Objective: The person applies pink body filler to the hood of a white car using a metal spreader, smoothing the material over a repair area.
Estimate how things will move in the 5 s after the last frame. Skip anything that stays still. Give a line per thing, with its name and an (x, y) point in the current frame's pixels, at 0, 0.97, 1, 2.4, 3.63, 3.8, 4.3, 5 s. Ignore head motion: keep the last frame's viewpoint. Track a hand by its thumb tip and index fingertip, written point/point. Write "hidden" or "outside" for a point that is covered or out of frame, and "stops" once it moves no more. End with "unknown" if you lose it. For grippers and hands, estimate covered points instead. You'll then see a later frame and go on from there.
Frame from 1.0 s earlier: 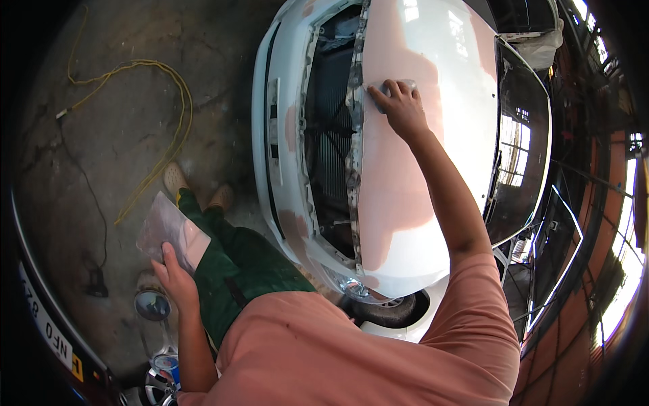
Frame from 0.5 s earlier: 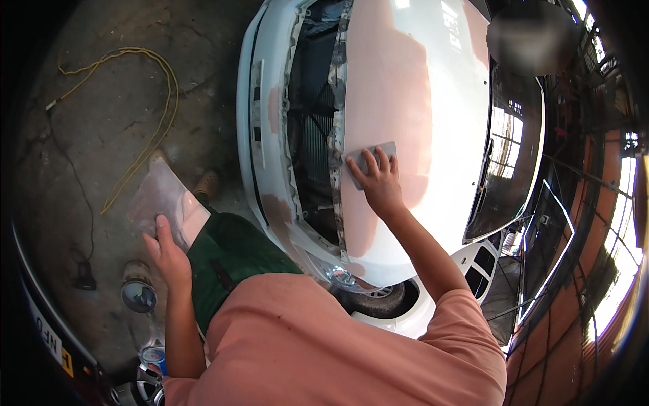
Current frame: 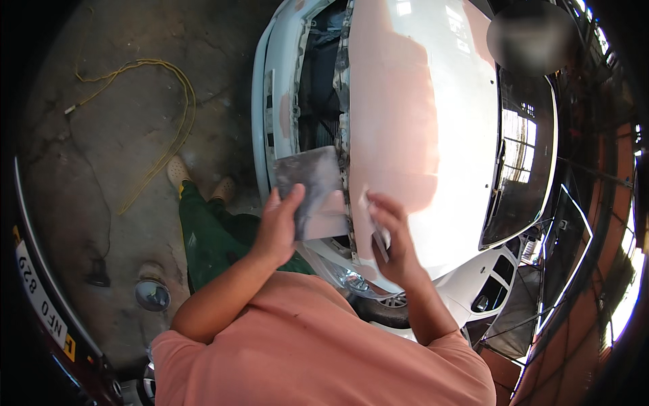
small metal spreader: (375, 231) (377, 73) (376, 71) (362, 161) outside hidden hidden hidden
large metal filler plate: (310, 193) (133, 181) (131, 181) (143, 158) hidden hidden hidden hidden
left hand: (296, 187)/(301, 179) (107, 189)/(117, 177) (105, 189)/(114, 176) (119, 160)/(128, 150) unknown
right hand: (364, 244)/(366, 211) (385, 71)/(388, 47) (384, 66)/(386, 43) (376, 166)/(365, 143) outside unknown

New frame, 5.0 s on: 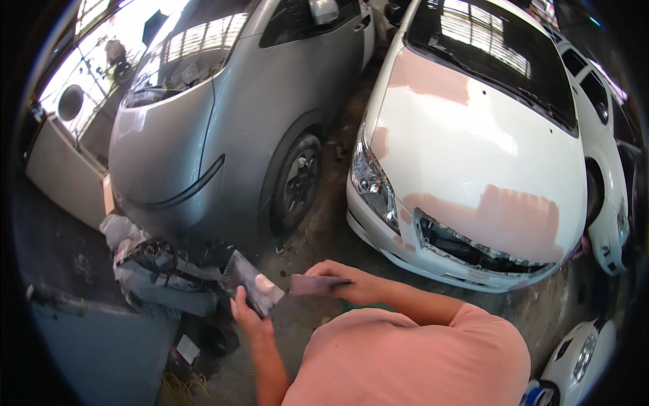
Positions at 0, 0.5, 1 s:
small metal spreader: (316, 285) (319, 201) (368, 110)
large metal filler plate: (251, 284) (286, 194) (323, 96)
left hand: (240, 288)/(240, 280) (276, 191)/(278, 185) (315, 92)/(318, 93)
right hand: (329, 295)/(307, 278) (318, 225)/(305, 197) (371, 122)/(370, 101)

